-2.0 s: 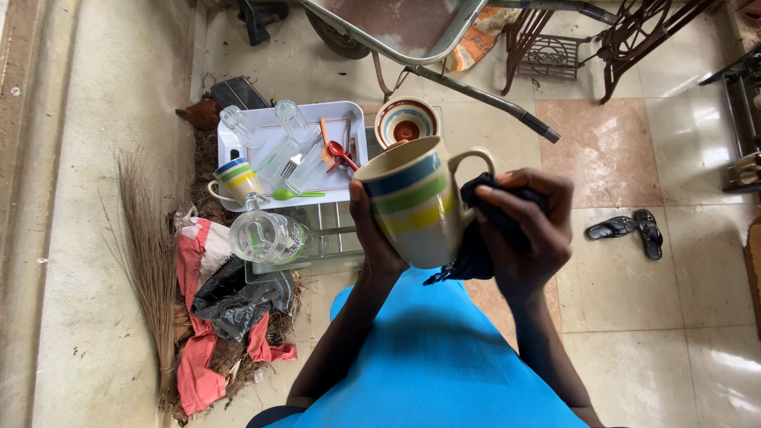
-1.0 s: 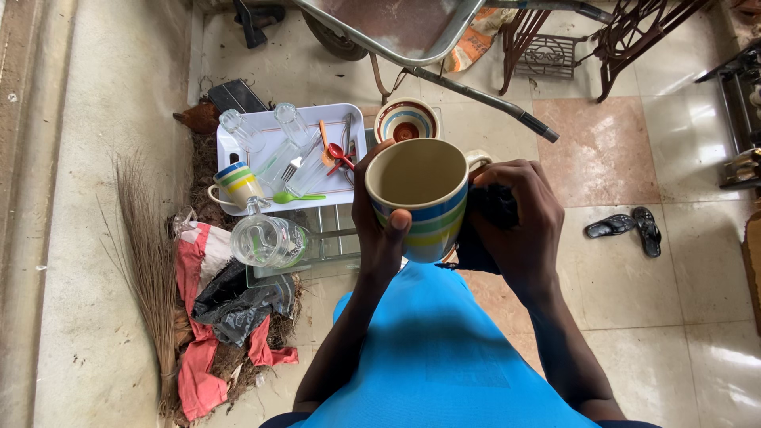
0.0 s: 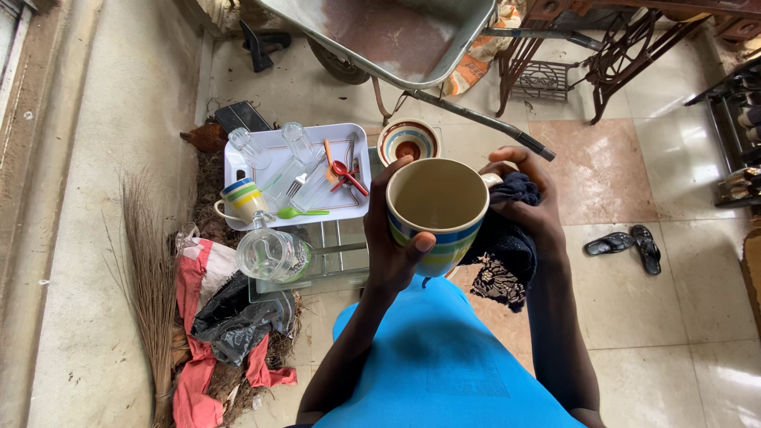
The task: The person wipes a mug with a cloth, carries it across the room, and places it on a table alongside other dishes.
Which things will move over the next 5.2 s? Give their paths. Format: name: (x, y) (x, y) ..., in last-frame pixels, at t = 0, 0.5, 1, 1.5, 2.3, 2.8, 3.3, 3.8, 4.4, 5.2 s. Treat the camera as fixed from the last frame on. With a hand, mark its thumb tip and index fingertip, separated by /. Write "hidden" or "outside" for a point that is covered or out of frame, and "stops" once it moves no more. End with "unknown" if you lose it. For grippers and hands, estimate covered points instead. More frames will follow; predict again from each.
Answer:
striped ceramic mug: (436, 214) (415, 209) (409, 184) (417, 172) (418, 177) (442, 197) (443, 190) (449, 226) (428, 219) (425, 251)
dark navy cloth: (505, 238) (473, 251) (459, 232) (449, 230) (471, 225) (477, 256) (467, 245) (501, 226) (469, 233) (476, 203)
left hand: (432, 241)/(404, 159) (379, 211)/(385, 165) (368, 189)/(387, 165) (379, 172)/(429, 164) (381, 182)/(404, 164) (423, 197)/(422, 153) (467, 219)/(424, 165) (451, 240)/(441, 193) (441, 219)/(425, 182) (405, 206)/(433, 223)
right hand: (499, 200)/(500, 156) (468, 217)/(468, 183) (448, 222)/(471, 195) (444, 221)/(462, 199) (469, 206)/(478, 193) (468, 221)/(465, 175) (454, 229)/(480, 195) (479, 222)/(507, 176) (448, 207)/(465, 193) (516, 176)/(515, 164)

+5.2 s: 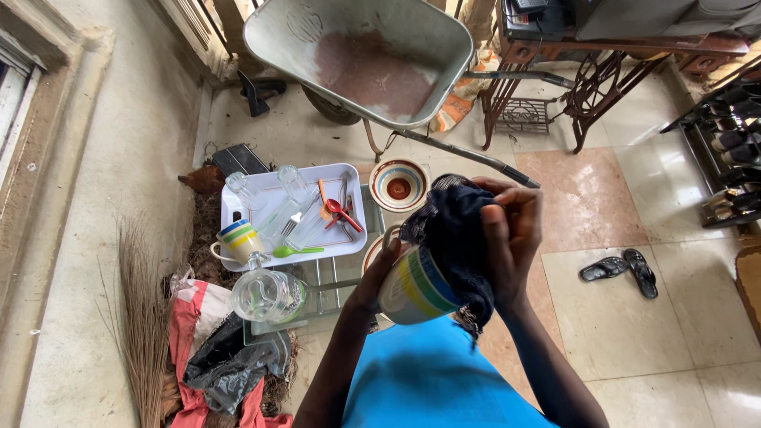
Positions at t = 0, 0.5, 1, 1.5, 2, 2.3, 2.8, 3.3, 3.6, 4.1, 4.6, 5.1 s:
striped ceramic mug: (417, 287) (397, 290) (413, 301) (448, 299) (453, 294) (447, 282) (441, 288) (405, 282) (421, 282) (423, 288) (418, 285) (407, 279)
dark navy cloth: (458, 241) (439, 274) (461, 336) (483, 321) (500, 322) (485, 314) (484, 312) (457, 326) (458, 318) (464, 308) (474, 301) (473, 308)
left hand: (396, 243)/(424, 258) (383, 243)/(407, 254) (418, 277)/(426, 271) (432, 328)/(458, 273) (441, 327)/(467, 272) (433, 311)/(464, 267) (426, 313)/(455, 266) (409, 289)/(425, 249) (425, 292)/(443, 251) (416, 309)/(441, 262) (412, 311)/(437, 260) (399, 302)/(418, 250)
right hand: (492, 216)/(492, 203) (461, 308)/(434, 274) (428, 326)/(420, 319) (433, 327)/(426, 308) (463, 306)/(459, 283) (449, 310)/(444, 287) (439, 310)/(439, 290) (451, 295)/(431, 273) (426, 288)/(420, 280) (437, 302)/(428, 279) (438, 292)/(431, 278) (442, 280)/(434, 284)

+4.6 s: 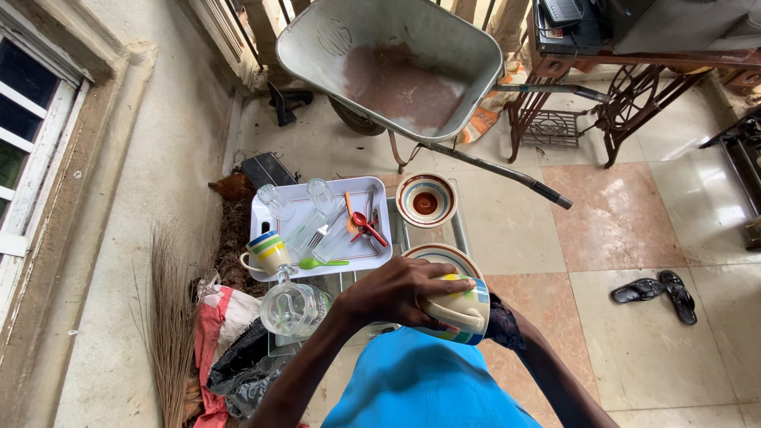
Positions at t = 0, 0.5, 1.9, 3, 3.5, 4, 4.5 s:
striped ceramic mug: (452, 309) (441, 304) (351, 275) (495, 317) outside outside outside
dark navy cloth: (503, 323) (504, 331) (408, 267) (361, 295) (361, 295) (361, 295) hidden
left hand: (446, 337)/(472, 285) (432, 327)/(454, 274) (319, 273)/(333, 262) (459, 294)/(473, 291) outside/(575, 425) outside outside
right hand: (466, 312)/(457, 296) (471, 301)/(463, 304) (425, 269)/(421, 261) (515, 344)/(528, 308) outside outside outside

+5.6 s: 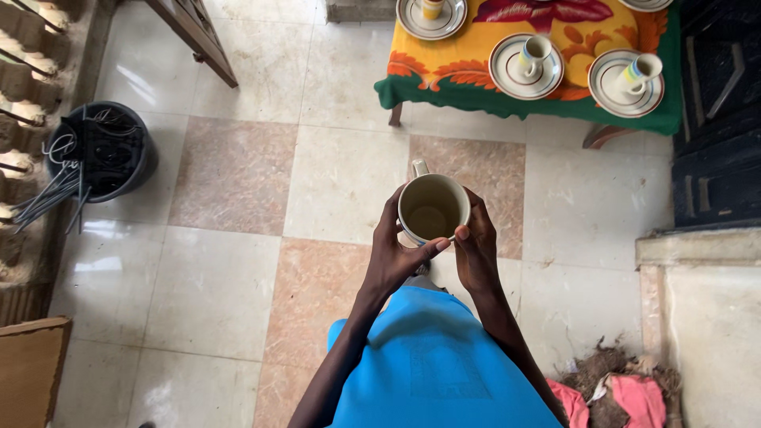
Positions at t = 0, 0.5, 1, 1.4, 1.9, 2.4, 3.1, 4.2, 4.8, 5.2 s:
striped ceramic mug: (433, 209) (494, 133) (506, 68) outside outside outside outside outside outside outside
left hand: (449, 242)/(413, 181) (509, 165)/(467, 112) (519, 91)/(488, 48) (512, 13)/outside outside outside outside outside outside outside
right hand: (463, 230)/(456, 189) (529, 143)/(509, 124) (529, 89)/(515, 85) (523, 17)/(513, 20) outside/(506, 2) outside outside outside outside outside

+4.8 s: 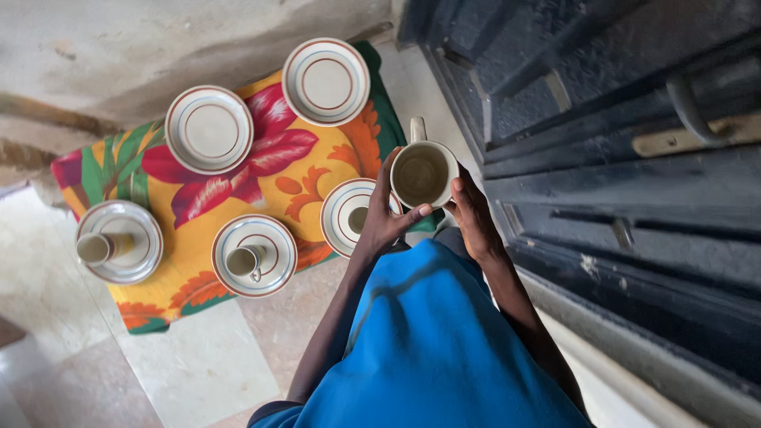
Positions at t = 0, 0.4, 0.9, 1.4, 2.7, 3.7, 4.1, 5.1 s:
striped ceramic mug: (423, 176) (391, 116) (351, 85) (334, 81) (329, 71) (329, 71) (329, 71) hidden
left hand: (431, 208)/(398, 148) (380, 123)/(362, 109) (345, 90)/(327, 88) (328, 88)/(316, 86) (338, 84)/(326, 78) (333, 387)/(291, 360) outside outside
right hand: (458, 182)/(446, 159) (423, 116)/(408, 108) (367, 72)/(361, 71) (346, 72)/(344, 70) (354, 55)/(343, 54) (335, 358)/(286, 336) outside outside

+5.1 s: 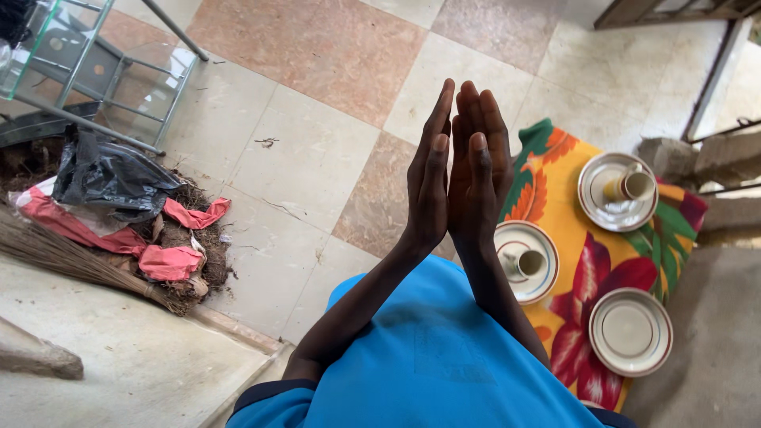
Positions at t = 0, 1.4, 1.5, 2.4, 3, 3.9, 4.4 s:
left hand: (439, 139)/(446, 88) outside outside outside outside outside outside
right hand: (484, 139)/(486, 93) outside outside outside outside outside outside

